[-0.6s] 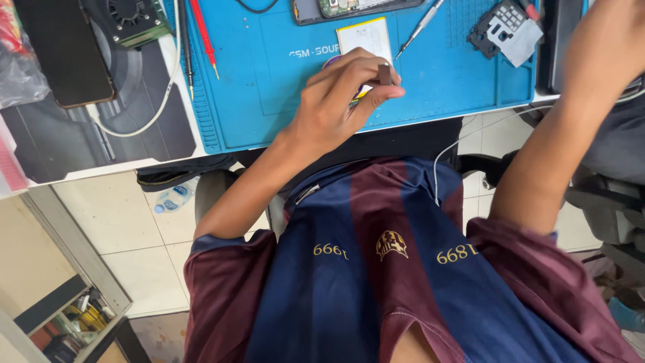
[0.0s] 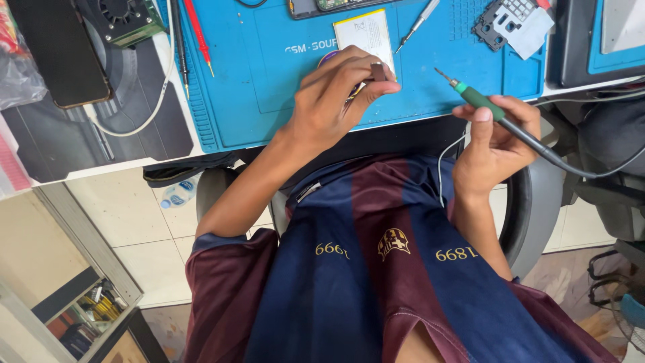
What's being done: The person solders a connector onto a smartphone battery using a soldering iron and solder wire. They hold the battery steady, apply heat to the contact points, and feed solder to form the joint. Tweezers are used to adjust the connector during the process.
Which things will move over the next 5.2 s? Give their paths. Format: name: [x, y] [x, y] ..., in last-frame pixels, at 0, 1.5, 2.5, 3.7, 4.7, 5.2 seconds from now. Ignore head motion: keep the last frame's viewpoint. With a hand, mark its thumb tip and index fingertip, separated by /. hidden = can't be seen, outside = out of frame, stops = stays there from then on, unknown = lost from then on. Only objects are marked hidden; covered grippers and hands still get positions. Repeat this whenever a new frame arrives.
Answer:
green-handled soldering iron: [490, 109] [437, 129] stops
metal tweezers: [378, 74] [381, 68] [395, 31] [400, 45] stops
left hand: [398, 86]/[378, 76] [399, 81]/[386, 71] [399, 63]/[389, 37] [408, 15]/[404, 34] [402, 24]/[404, 36] [404, 25]/[406, 37]
right hand: [484, 107]/[498, 99] [424, 117]/[433, 113] [422, 122]/[434, 118] stops

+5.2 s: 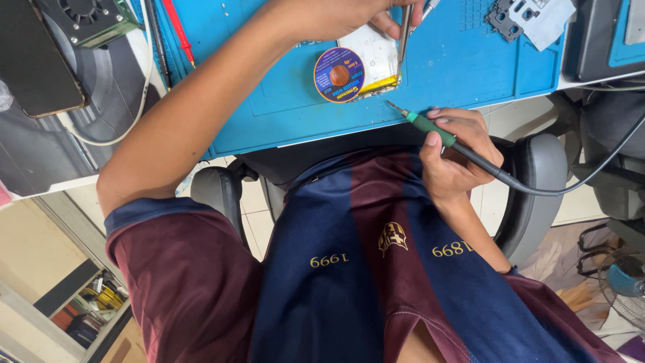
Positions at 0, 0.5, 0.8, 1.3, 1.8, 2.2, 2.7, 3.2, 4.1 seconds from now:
left hand: [408, 11]/[410, 24] [406, 21]/[412, 25] [398, 32]/[415, 24] [402, 22]/[413, 23] [402, 24]/[414, 24] [402, 24]/[415, 23] [402, 25]/[416, 23] [403, 22]/[415, 22] [401, 27]/[413, 24]

